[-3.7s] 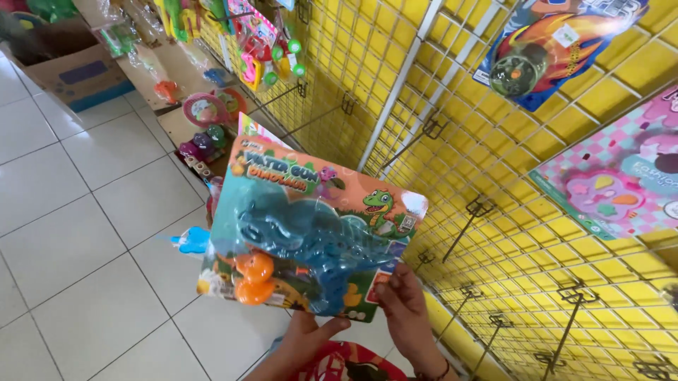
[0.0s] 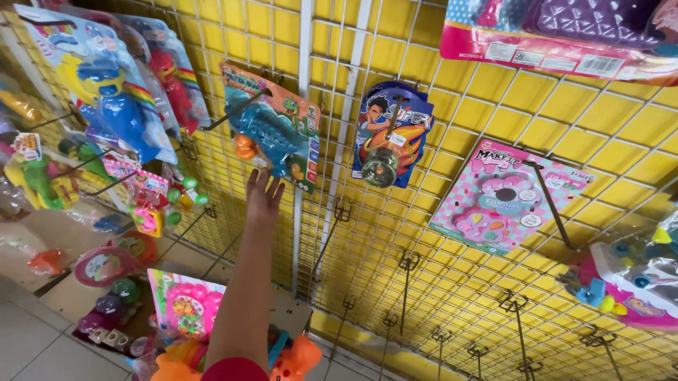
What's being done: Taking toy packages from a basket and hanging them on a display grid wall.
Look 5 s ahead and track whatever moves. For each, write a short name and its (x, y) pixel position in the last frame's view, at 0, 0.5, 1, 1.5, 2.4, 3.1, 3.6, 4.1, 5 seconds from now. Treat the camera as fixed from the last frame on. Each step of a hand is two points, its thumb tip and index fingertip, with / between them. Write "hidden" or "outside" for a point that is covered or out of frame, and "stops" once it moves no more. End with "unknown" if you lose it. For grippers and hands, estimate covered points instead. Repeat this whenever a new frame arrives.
blue dinosaur water gun package: (271, 125) (256, 178) stops
pink fishing game package: (189, 305) (189, 305) (181, 309) (162, 341) (190, 357) (303, 369) (308, 351) (288, 299) (318, 231)
left hand: (262, 174)/(258, 169) (161, 310)/(153, 298) (215, 296)/(212, 267) (155, 341)/(171, 323) outside (234, 367)/(229, 350) (253, 335)/(251, 322) (236, 275)/(234, 275) (283, 213)/(278, 216)

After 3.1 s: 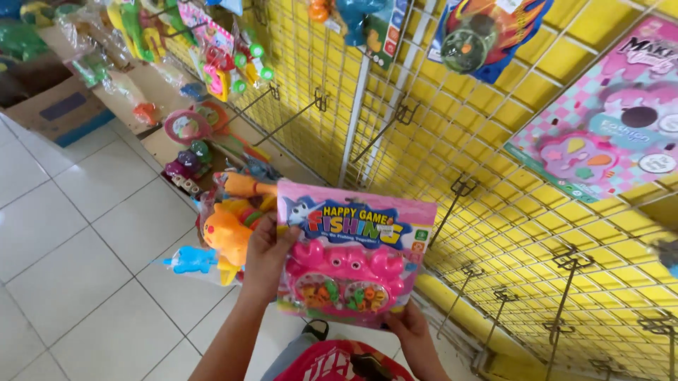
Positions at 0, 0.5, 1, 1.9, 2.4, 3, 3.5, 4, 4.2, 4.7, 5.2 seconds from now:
pink fishing game package: (350, 257) (355, 249) (349, 196) (389, 147) (396, 130) (402, 136) stops
red dinosaur water gun package: (336, 206) (336, 206) (336, 206) (336, 206) (336, 206) (336, 206) (336, 206) (336, 206) (336, 206) (336, 206) (333, 175)
left hand: (295, 230)/(294, 216) (314, 215)/(314, 205) (308, 164)/(305, 164) (358, 123)/(353, 125) (371, 104)/(366, 105) (333, 283)/(335, 273) (254, 367)/(250, 357) (267, 376)/(268, 369) (273, 375)/(273, 371) unknown
right hand: (386, 317)/(386, 297) (394, 315)/(396, 298) (408, 322)/(414, 301) (422, 341)/(426, 324) (425, 353)/(431, 337) (403, 333)/(403, 315) (361, 278)/(356, 268) (344, 216)/(345, 212) (354, 209)/(355, 205) (347, 199)/(345, 203) (345, 185)/(343, 186)

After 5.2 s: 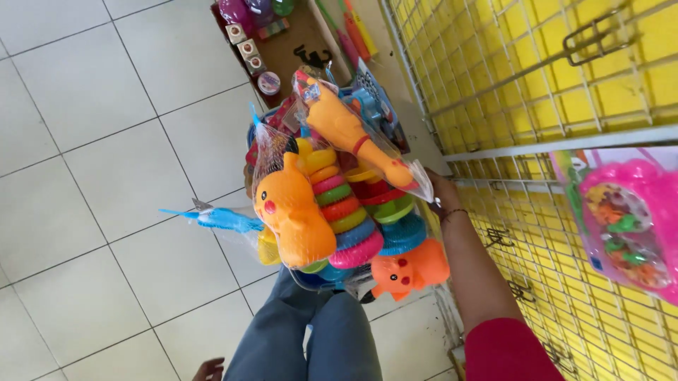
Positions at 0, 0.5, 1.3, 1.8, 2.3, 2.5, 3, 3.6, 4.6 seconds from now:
red dinosaur water gun package: (422, 159) (429, 170) (467, 280) outside outside outside outside outside outside
ring stacker toy with dark orange animal top: (410, 270) (435, 239) (404, 285) (353, 279) (361, 289) (352, 288) (357, 280) (379, 368) (379, 368)
left hand: (226, 350)/(228, 339) (408, 258)/(406, 251) (391, 263)/(387, 264) (312, 252)/(322, 251) (317, 246)/(329, 242) (307, 253)/(320, 247) (314, 247)/(327, 247) (326, 267)/(332, 262) (357, 364)/(378, 330)
right hand: (425, 170)/(419, 165) (448, 172)/(448, 165) (491, 337)/(493, 320) outside outside outside outside outside outside

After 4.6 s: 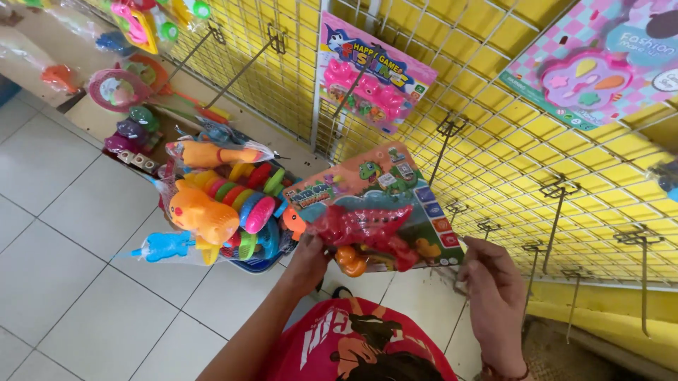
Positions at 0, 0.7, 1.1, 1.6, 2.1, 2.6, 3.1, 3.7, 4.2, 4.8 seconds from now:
red dinosaur water gun package: (371, 215) (331, 181) (335, 144) (335, 147) (342, 138) (348, 146) (371, 100) (365, 69) stops
left hand: (316, 234)/(329, 221) (267, 145)/(278, 152) (272, 114)/(279, 126) (270, 115)/(278, 111) (283, 96)/(290, 98) (287, 105)/(293, 110) (311, 72)/(318, 77) (303, 62)/(299, 57) (285, 251)/(282, 242) (266, 151)/(264, 120)
right hand: (469, 265)/(465, 238) (381, 278)/(395, 236) (386, 278)/(394, 244) (406, 291)/(414, 261) (405, 301)/(412, 272) (401, 300)/(408, 271) (407, 309)/(415, 281) (397, 296)/(400, 268) (356, 274)/(351, 255) (379, 278)/(378, 265)

